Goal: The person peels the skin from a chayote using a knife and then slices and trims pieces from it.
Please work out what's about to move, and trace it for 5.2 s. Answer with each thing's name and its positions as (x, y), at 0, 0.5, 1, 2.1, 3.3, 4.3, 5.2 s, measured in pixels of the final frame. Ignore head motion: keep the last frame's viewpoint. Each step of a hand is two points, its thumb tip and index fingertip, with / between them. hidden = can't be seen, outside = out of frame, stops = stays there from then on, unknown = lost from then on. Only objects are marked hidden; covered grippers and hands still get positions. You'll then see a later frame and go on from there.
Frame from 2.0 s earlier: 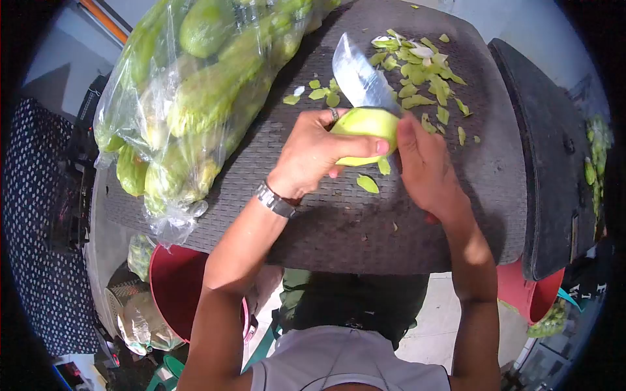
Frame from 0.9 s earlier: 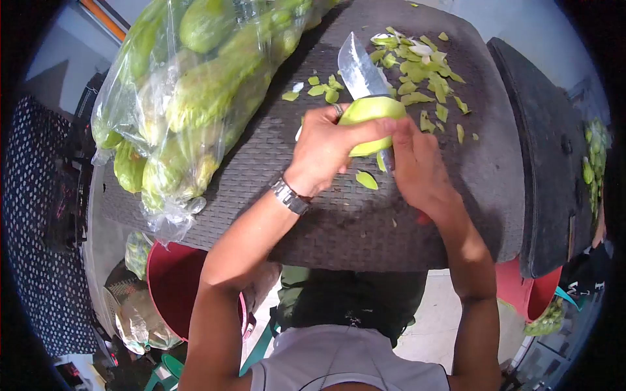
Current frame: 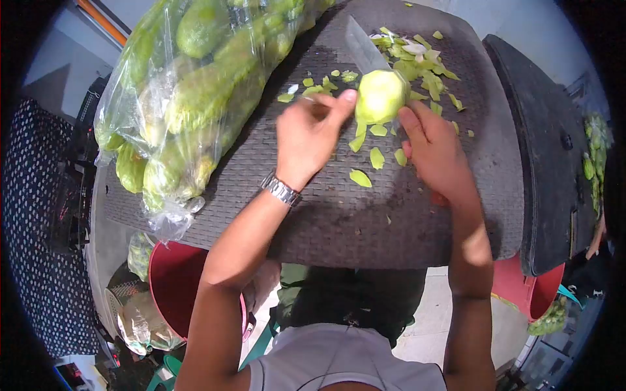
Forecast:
large knife with red handle: (372, 61) (357, 100) (322, 95) (349, 69) (344, 71) (300, 90) (355, 100)
peeled chayote: (380, 96) (363, 103) (361, 100) (351, 109) (354, 108) (356, 117) (413, 155)
left hand: (352, 98)/(335, 110) (344, 98)/(319, 96) (363, 117)/(363, 99) (347, 108)/(346, 104) (357, 103)/(357, 91) (371, 115)/(359, 94) (426, 164)/(420, 132)
right hand: (400, 112)/(404, 118) (371, 130)/(389, 129) (367, 127)/(388, 129) (361, 144)/(362, 125) (350, 139)/(362, 138) (369, 145)/(380, 133) (426, 186)/(433, 187)

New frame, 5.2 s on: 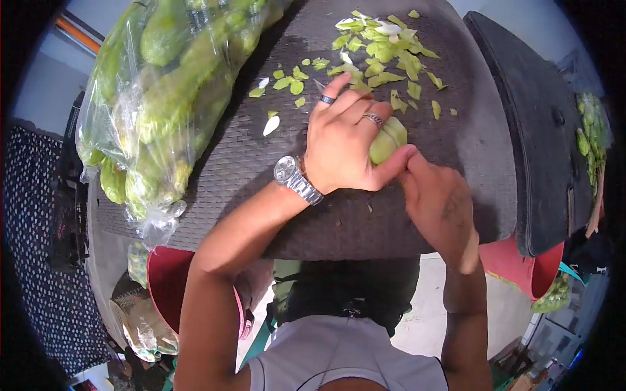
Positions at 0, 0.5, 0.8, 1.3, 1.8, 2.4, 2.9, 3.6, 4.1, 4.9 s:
large knife with red handle: (321, 88) (315, 95) (331, 93) (356, 122) (380, 155) hidden hidden (391, 126) (441, 32) (319, 83)
peeled chayote: (385, 140) (381, 142) (393, 146) (384, 148) (371, 155) (388, 152) (386, 142) (324, 74) (316, 89) (330, 125)
left hand: (402, 148)/(391, 114) (397, 150)/(383, 116) (411, 161)/(397, 119) (430, 113)/(417, 87) (403, 127)/(362, 121) (397, 147)/(377, 118) (391, 181)/(366, 131) (367, 98)/(329, 70) (296, 69)/(344, 72) (344, 124)/(348, 95)
right hand: (404, 171)/(411, 171) (397, 172)/(403, 168) (403, 176)/(410, 172) (400, 171)/(412, 171) (392, 179)/(404, 178) (397, 181)/(408, 175) (401, 185)/(409, 181) (414, 164)/(423, 168) (429, 50)/(431, 49) (337, 122)/(370, 75)

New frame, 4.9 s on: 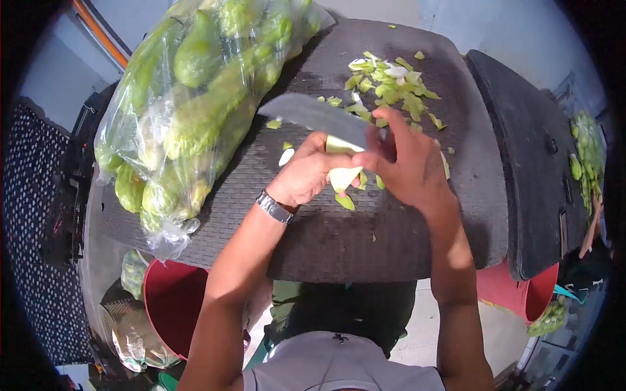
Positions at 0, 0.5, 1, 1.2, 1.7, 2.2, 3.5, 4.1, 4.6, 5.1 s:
large knife with red handle: (337, 124) (323, 146) (325, 143) (323, 139) (366, 94) (392, 119) (359, 200) (357, 199) (348, 200) (362, 199)
peeled chayote: (343, 161) (350, 144) (355, 144) (358, 144) (350, 155) (321, 130) (318, 135) (320, 139) (320, 136) (330, 141)
left hand: (356, 161)/(360, 135) (353, 162)/(350, 127) (363, 166)/(363, 144) (365, 167)/(367, 147) (359, 160)/(354, 137) (324, 118)/(325, 113) (299, 105)/(325, 111) (304, 108)/(337, 123) (303, 109)/(338, 124) (314, 112)/(346, 129)
right hand: (352, 160)/(380, 119) (343, 175)/(369, 118) (343, 168)/(367, 137) (348, 164)/(371, 137) (397, 125)/(396, 126) (402, 113)/(378, 128) (362, 227)/(371, 177) (359, 223)/(367, 175) (351, 223)/(358, 176) (366, 223)/(370, 182)

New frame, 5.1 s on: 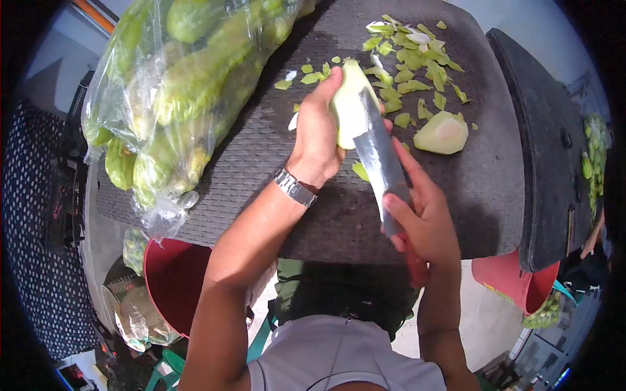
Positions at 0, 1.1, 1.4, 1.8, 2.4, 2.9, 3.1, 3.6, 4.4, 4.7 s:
large knife with red handle: (385, 171) (352, 155) (352, 152) (352, 151) (354, 149) (366, 169) (365, 172) (362, 174) (363, 174) (362, 164)
peeled chayote: (352, 103) (329, 93) (328, 92) (330, 92) (338, 97) (340, 97) (340, 100) (335, 103) (342, 102) (353, 102)
left hand: (334, 68)/(370, 91) (294, 64)/(331, 62) (291, 65)/(328, 61) (299, 70)/(335, 67) (294, 74)/(336, 75) (304, 59)/(347, 67) (298, 62)/(347, 72) (279, 72)/(337, 76) (282, 74)/(346, 74) (311, 69)/(353, 74)
right hand: (390, 199)/(394, 152) (387, 224)/(365, 170) (389, 219)/(366, 168) (383, 214)/(366, 164) (387, 210)/(369, 160) (370, 213)/(387, 170) (368, 217)/(381, 213) (360, 212)/(388, 213) (367, 214)/(382, 221) (372, 207)/(380, 219)

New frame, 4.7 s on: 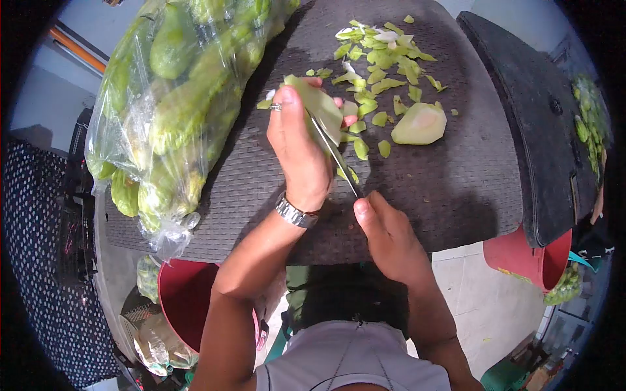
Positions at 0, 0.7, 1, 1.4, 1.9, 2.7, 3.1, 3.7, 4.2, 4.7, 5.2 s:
large knife with red handle: (340, 166) (401, 134) (393, 58) (375, 88) (373, 86) (377, 59) (368, 70) (324, 118) (353, 72) (372, 75) (357, 75)
peeled chayote: (317, 110) (327, 115) (332, 117) (330, 117) (325, 117) (342, 119) (341, 119) (345, 133) (340, 122) (316, 112) (314, 111)
left hand: (272, 89)/(316, 85) (316, 113)/(335, 94) (333, 95)/(345, 95) (318, 86)/(347, 97) (300, 79)/(345, 91) (338, 119)/(338, 98) (355, 124)/(341, 108) (354, 134)/(342, 112) (351, 122)/(339, 102) (292, 90)/(320, 86) (289, 89)/(317, 84)
right hand: (354, 205)/(367, 216) (398, 162)/(387, 180) (383, 66)/(374, 87) (367, 93)/(365, 95) (369, 92)/(366, 96) (385, 91)/(389, 81) (356, 97)/(390, 97) (336, 159)/(349, 87) (366, 98)/(374, 92) (395, 70)/(384, 91) (357, 101)/(375, 112)

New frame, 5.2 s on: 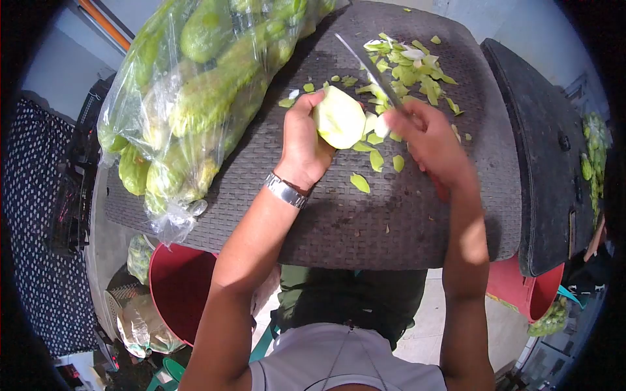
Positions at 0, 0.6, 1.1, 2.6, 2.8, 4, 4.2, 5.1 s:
large knife with red handle: (386, 90) (405, 85) (383, 178) (378, 191) (396, 190) (405, 194) (405, 194) (412, 202)
peeled chayote: (338, 117) (339, 116) (336, 121) (346, 130) (348, 132) (344, 128) (344, 129) (324, 122)
left hand: (317, 92)/(344, 91) (312, 84)/(344, 87) (315, 85)/(354, 94) (340, 89)/(370, 110) (342, 94)/(370, 112) (335, 115)/(360, 104) (340, 110)/(359, 108) (320, 75)/(344, 99)
right hand: (383, 115)/(397, 127) (390, 112)/(393, 135) (378, 203)/(393, 140) (377, 218)/(389, 158) (389, 209)/(402, 154) (402, 202)/(414, 160) (402, 202)/(413, 160) (404, 204)/(406, 178)

